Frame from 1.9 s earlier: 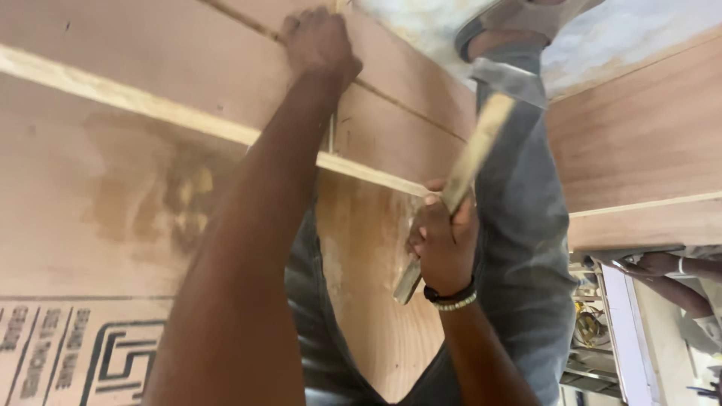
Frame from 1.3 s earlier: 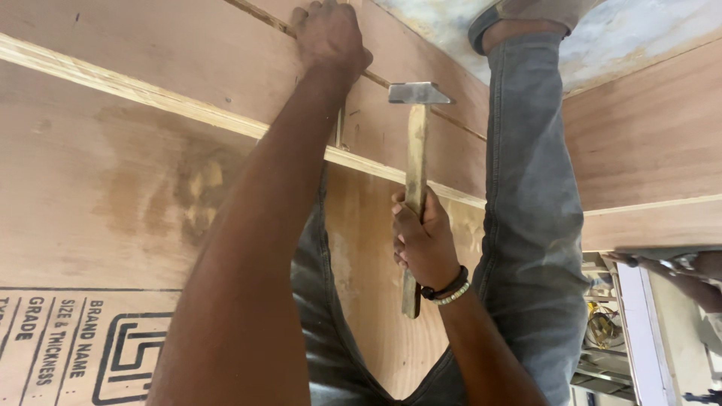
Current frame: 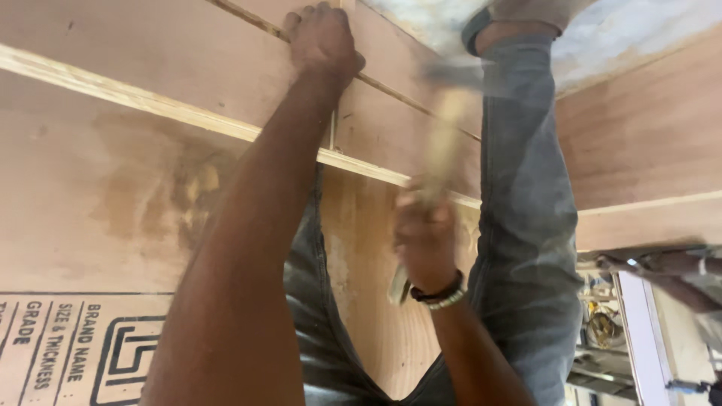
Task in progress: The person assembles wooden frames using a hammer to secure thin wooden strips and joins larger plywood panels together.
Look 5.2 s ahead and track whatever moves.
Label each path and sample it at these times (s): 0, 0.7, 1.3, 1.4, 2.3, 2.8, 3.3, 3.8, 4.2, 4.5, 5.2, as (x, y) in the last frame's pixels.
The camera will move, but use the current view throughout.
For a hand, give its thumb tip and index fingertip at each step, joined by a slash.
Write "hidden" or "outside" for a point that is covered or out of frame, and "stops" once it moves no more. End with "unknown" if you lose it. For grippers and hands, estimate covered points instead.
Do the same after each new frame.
wooden-handled hammer: (438, 158) (433, 159) (417, 172) (408, 171) (446, 158) (530, 169) (422, 164) (576, 159) (527, 144) (433, 163) (410, 192)
left hand: (351, 55)/(340, 32) (353, 52)/(341, 28) (356, 55)/(345, 29) (354, 59)/(343, 34) (355, 59)/(340, 34) (351, 54)/(338, 29) (354, 59)/(342, 31) (352, 55)/(341, 30) (355, 51)/(341, 23) (363, 44)/(340, 27) (339, 158)/(325, 144)
right hand: (407, 200)/(408, 192) (407, 211)/(410, 200) (399, 202)/(397, 202) (389, 206)/(389, 204) (416, 213)/(413, 210) (494, 218)/(476, 210) (432, 193)/(405, 196) (477, 215)/(466, 197) (507, 180)/(487, 173) (424, 199)/(424, 187) (405, 215)/(401, 197)

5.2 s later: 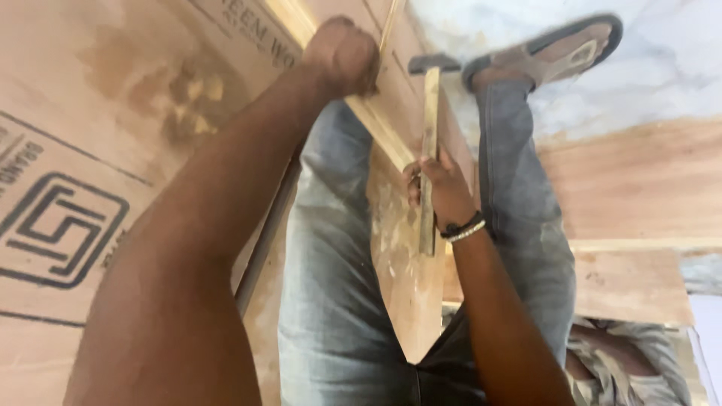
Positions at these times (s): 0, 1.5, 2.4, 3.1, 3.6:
wooden-handled hammer: (430, 138) (421, 116) (441, 126) (486, 133) (465, 70)
left hand: (369, 97)/(361, 80) (371, 92)/outside (367, 80)/outside (371, 86)/outside (388, 89)/(371, 61)
right hand: (422, 154)/(417, 144) (539, 110)/(520, 102) (492, 113)/(481, 116) (469, 143)/(467, 152) (460, 87)/(463, 94)

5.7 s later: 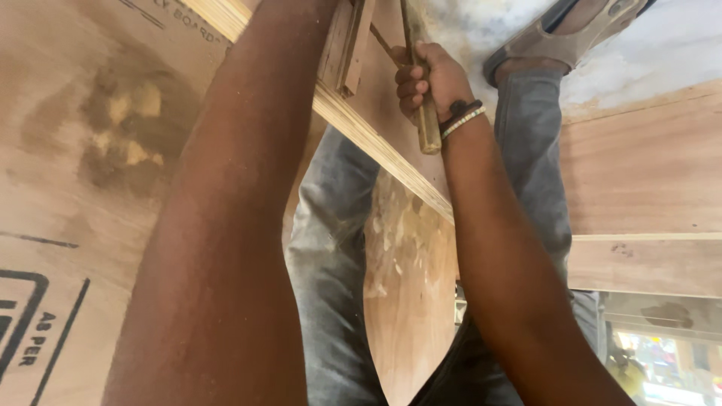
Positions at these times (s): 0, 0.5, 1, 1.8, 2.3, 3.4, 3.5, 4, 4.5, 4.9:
wooden-handled hammer: (415, 47) (415, 44) (458, 29) (422, 23) (454, 19) (421, 20) (443, 31) (408, 27) (512, 79) outside
right hand: (420, 45)/(399, 54) (422, 41)/(401, 50) (449, 62)/(431, 65) (470, 54)/(443, 55) (468, 57)/(447, 53) (509, 43)/(480, 50) (482, 55)/(458, 69) (425, 64)/(415, 78) (500, 124)/(493, 135) (572, 20)/(593, 8)

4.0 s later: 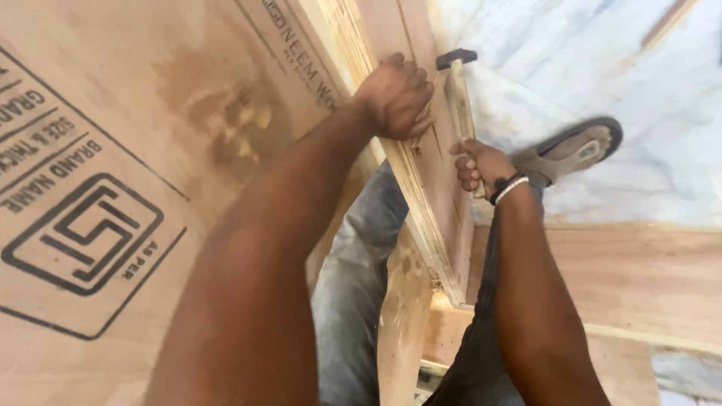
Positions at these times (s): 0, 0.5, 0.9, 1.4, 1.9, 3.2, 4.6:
wooden-handled hammer: (464, 115) (529, 165) (565, 96) (575, 74) stops
left hand: (431, 119)/(416, 91) (427, 105)/(412, 87) (427, 107)/(425, 91) (435, 122)/(420, 97) (547, 102)/(531, 64) (533, 42)/(516, 11) outside/(585, 10)
right hand: (467, 141)/(458, 149) (513, 195)/(505, 202) (567, 141)/(580, 138) (602, 97)/(622, 78) outside outside outside

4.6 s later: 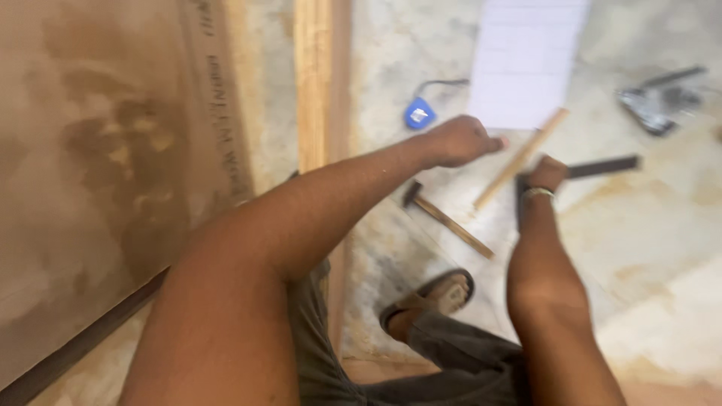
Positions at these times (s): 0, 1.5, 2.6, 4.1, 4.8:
thin wooden strip: (520, 159) (528, 152) (393, 209) (352, 210) (350, 216)
left hand: (500, 150)/(463, 159) (464, 124)/(474, 114) (399, 129)/(406, 120) (434, 121)/(438, 121) (433, 126)/(438, 127)
right hand: (533, 156)/(537, 159) (473, 193)/(491, 199) (425, 200)/(426, 197) (350, 215)/(352, 194) (349, 221)/(349, 201)

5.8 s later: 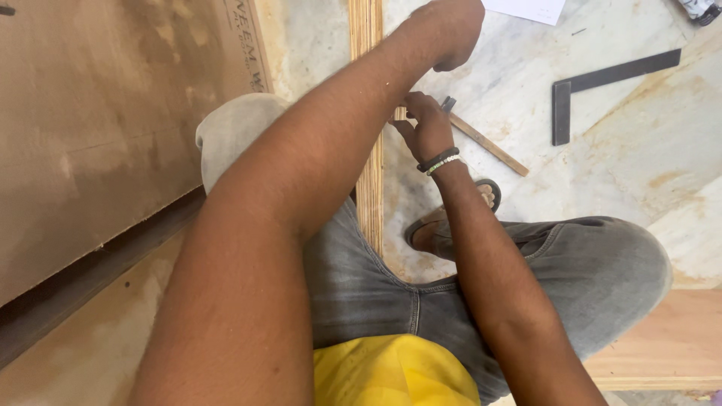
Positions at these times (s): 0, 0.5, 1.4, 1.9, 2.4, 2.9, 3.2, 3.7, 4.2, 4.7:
left hand: (437, 59)/(447, 46) (438, 69)/(442, 66) (438, 102)/(440, 87) (441, 96)/(440, 89) (438, 99)/(438, 94) (423, 114)/(431, 94) (422, 110)/(430, 91) (431, 100)/(434, 90) (432, 98)/(433, 95) (433, 100)/(435, 88)
right hand: (393, 122)/(400, 99) (397, 120)/(406, 96) (422, 100)/(434, 89) (421, 101)/(433, 89) (424, 112)/(425, 99) (431, 106)/(430, 104) (431, 103)/(427, 105) (446, 104)/(440, 101) (443, 105)/(431, 99) (447, 104)/(439, 101)

